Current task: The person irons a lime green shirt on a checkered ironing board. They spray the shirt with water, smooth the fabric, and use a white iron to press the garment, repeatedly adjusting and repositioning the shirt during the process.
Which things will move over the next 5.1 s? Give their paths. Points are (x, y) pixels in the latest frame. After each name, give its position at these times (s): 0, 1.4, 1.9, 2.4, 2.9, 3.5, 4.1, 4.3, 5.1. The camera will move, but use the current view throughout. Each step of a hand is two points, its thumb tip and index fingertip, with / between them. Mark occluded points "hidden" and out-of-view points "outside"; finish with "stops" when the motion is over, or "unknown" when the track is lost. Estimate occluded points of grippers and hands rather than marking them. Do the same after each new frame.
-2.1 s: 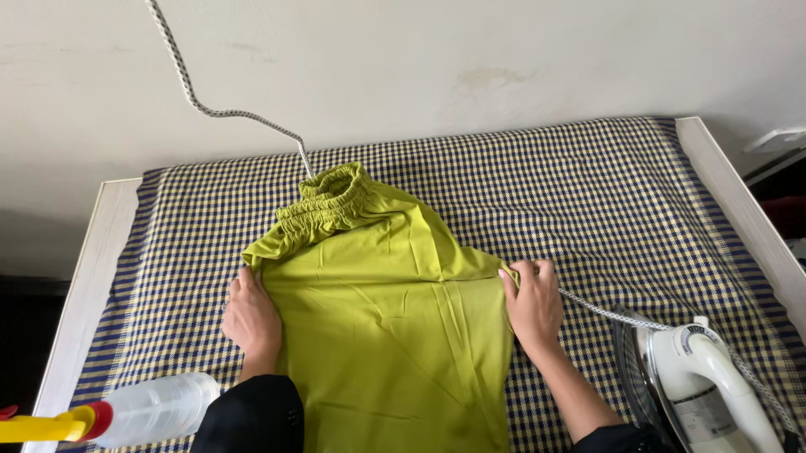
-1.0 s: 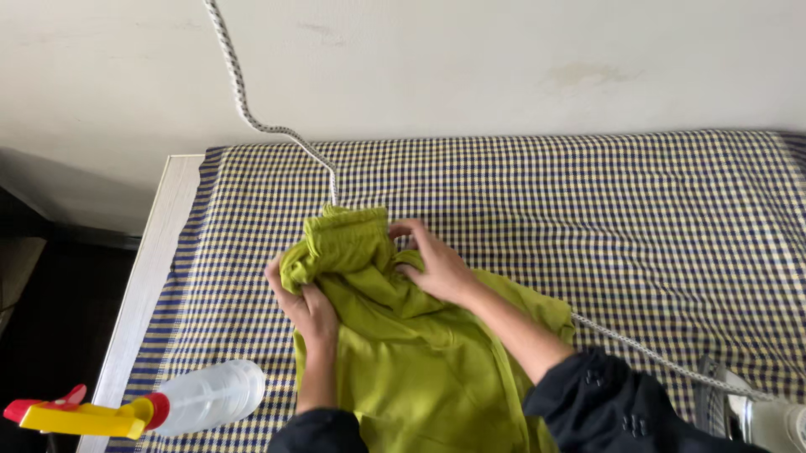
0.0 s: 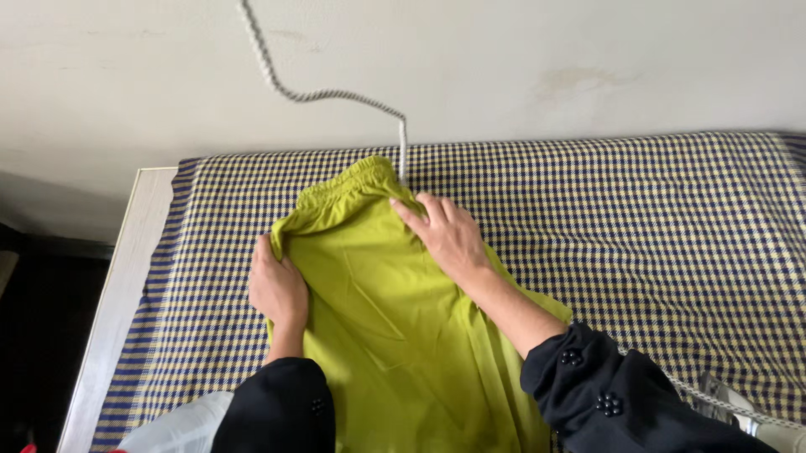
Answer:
lime green garment: (403, 333) (400, 418) (404, 432) (412, 443) (417, 400) (415, 400) (423, 411) (424, 436) outside
left hand: (278, 250)/(268, 237) (287, 426)/(246, 429) outside outside (295, 393)/(279, 398) (275, 393)/(268, 399) (287, 401)/(267, 410) outside outside
right hand: (440, 217)/(396, 198) (578, 335)/(604, 328) (532, 381)/(539, 384) (546, 410)/(574, 408) (560, 335)/(566, 338) (544, 334)/(555, 347) (573, 352)/(576, 358) (540, 438)/(554, 443) outside

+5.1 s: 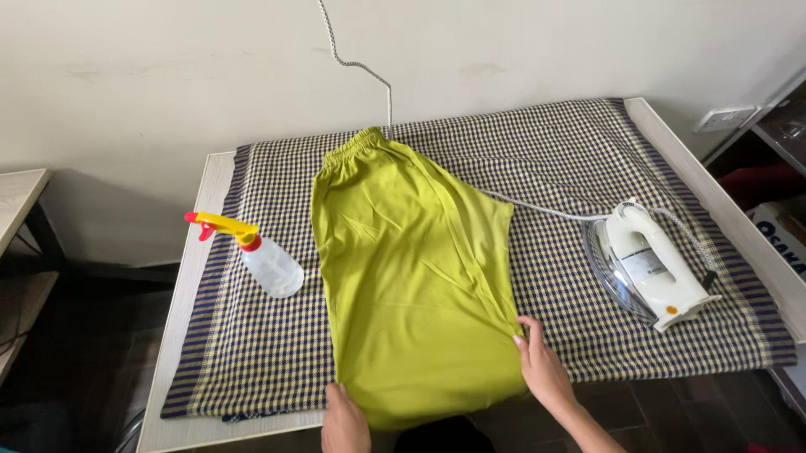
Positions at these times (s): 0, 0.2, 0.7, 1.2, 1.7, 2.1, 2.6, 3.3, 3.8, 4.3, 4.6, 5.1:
lime green garment: (418, 283) (421, 295) (415, 283) (409, 264) stops
spray bottle with yellow and red trigger: (261, 254) (261, 254) (261, 254) (261, 254) (261, 244) (344, 264) (456, 320) (457, 363) (512, 361) (550, 381) (550, 385) (542, 325)
left hand: (345, 389)/(339, 393) (352, 408)/(338, 402) (367, 377)/(346, 349) (290, 271)/(252, 258) (262, 241)/(242, 232) (346, 271)/(327, 253) (442, 298)/(420, 288) (350, 329)/(332, 318) (387, 324)/(369, 306) (425, 317)/(410, 296) (440, 314)/(425, 291) (428, 298)/(415, 276)
right hand: (518, 339)/(524, 322) (523, 363)/(526, 345) (433, 360)/(437, 325) (304, 280)/(293, 244) (291, 268)/(278, 236) (323, 250)/(322, 211) (404, 256)/(408, 273) (389, 323)/(405, 333) (453, 309)/(471, 330) (502, 320)/(518, 350) (502, 321)/(509, 333) (496, 252)/(503, 276)

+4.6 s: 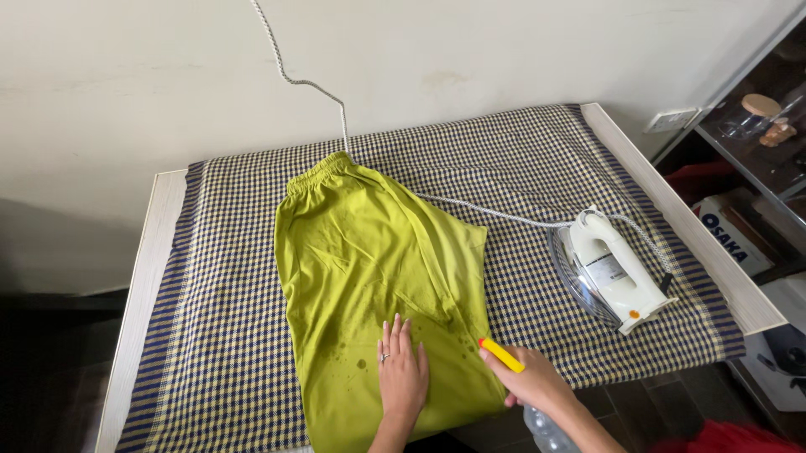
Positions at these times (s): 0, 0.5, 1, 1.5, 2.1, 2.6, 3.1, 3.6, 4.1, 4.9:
spray bottle with yellow and red trigger: (534, 413) (523, 351) (480, 327) (452, 285) (400, 306) (421, 355) (489, 365) (471, 399) (437, 424) (252, 315)
left hand: (420, 345)/(404, 322) (407, 328)/(393, 305) unknown
right hand: (484, 351)/(491, 361) (474, 279)/(482, 302) (422, 268)/(432, 281) (398, 223)/(410, 245) (326, 258)/(347, 276) (346, 320)/(370, 330) (432, 303)/(445, 323) (397, 352)/(415, 361) (353, 402)/(373, 402) (204, 304)/(191, 278)

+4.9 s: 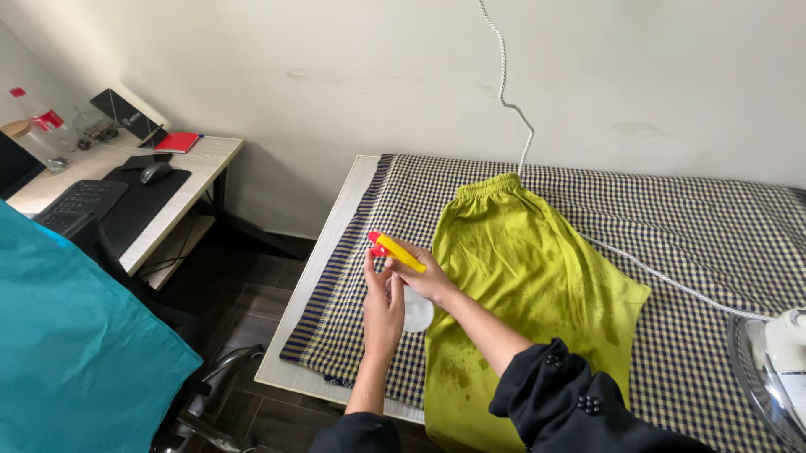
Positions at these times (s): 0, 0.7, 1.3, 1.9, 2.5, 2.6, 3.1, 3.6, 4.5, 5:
spray bottle with yellow and red trigger: (411, 287) (392, 282) stops
white corded iron: (774, 371) (774, 371) (774, 371) outside (776, 397) (763, 399) (671, 412) (586, 418) (576, 420) (574, 298)
left hand: (396, 277)/(364, 252) (450, 337)/(421, 314) (660, 370)/(645, 339) (804, 348)/(785, 329) (748, 356)/(743, 356) (728, 362)/(725, 362) (632, 380)/(639, 383) (506, 361)/(508, 359) (479, 338)/(469, 312) (476, 325)/(467, 300)
right hand: (389, 263)/(382, 240) (452, 334)/(461, 310) (674, 360)/(683, 340) (798, 321)/outside (748, 338)/(771, 304) (735, 341)/(753, 308) (641, 361)/(657, 315) (559, 377)/(576, 334) (549, 384)/(574, 375) (553, 259)/(580, 257)

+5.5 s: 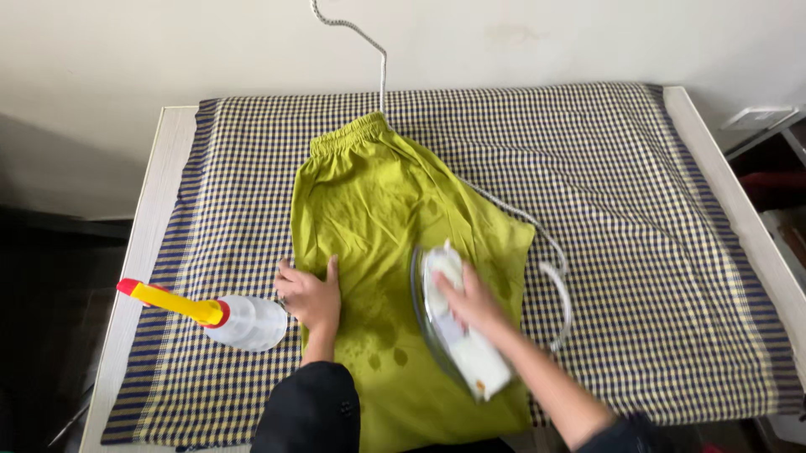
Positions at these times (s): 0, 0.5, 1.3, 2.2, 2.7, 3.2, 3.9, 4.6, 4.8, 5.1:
lime green garment: (409, 283) (408, 276) (415, 266) (424, 274) stops
white corded iron: (458, 322) (432, 295) (417, 307) (354, 214) (417, 294) (362, 287) (367, 365) (353, 340) (359, 360) (353, 334)
left hand: (335, 261)/(285, 261) (297, 239)/(297, 242) (277, 201)/(276, 204) (300, 265)/(292, 238) (305, 273)/(292, 237) (330, 344)/(314, 317) (311, 376)/(302, 376) (309, 373)/(306, 388) (314, 377)/(309, 394) (316, 377)/(312, 394)
right hand: (436, 278)/(446, 269) (405, 251)/(417, 245) (389, 282)/(412, 259) (319, 174)/(338, 180) (384, 259)/(394, 252) (322, 249)/(340, 239) (321, 311)/(345, 291) (310, 293)/(337, 280) (316, 314)/(340, 261) (309, 287)/(325, 251)

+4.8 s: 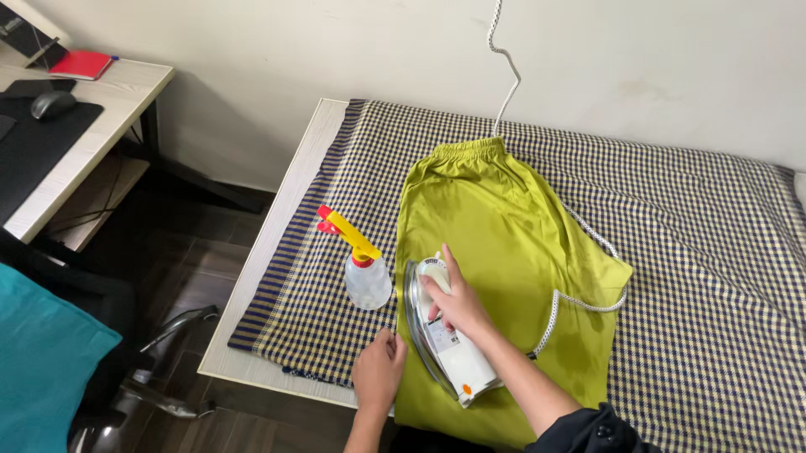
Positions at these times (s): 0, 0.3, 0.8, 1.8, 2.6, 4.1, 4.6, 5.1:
white corded iron: (447, 330) (445, 308) (445, 324) (450, 357) (459, 361) (454, 322) (484, 387) (462, 296)
left hand: (400, 337)/(392, 351) (401, 339)/(393, 353) (398, 338)/(393, 348) (399, 336)/(389, 345) (396, 334)/(386, 347) (418, 337)/(409, 315) (421, 317)/(412, 295) (422, 303)/(412, 280)
right hand: (424, 279)/(448, 245) (420, 257)/(435, 234) (422, 270)/(434, 276) (425, 301)/(436, 297) (429, 311)/(440, 309) (430, 272)/(444, 274) (462, 338)/(475, 335) (440, 248)/(453, 248)

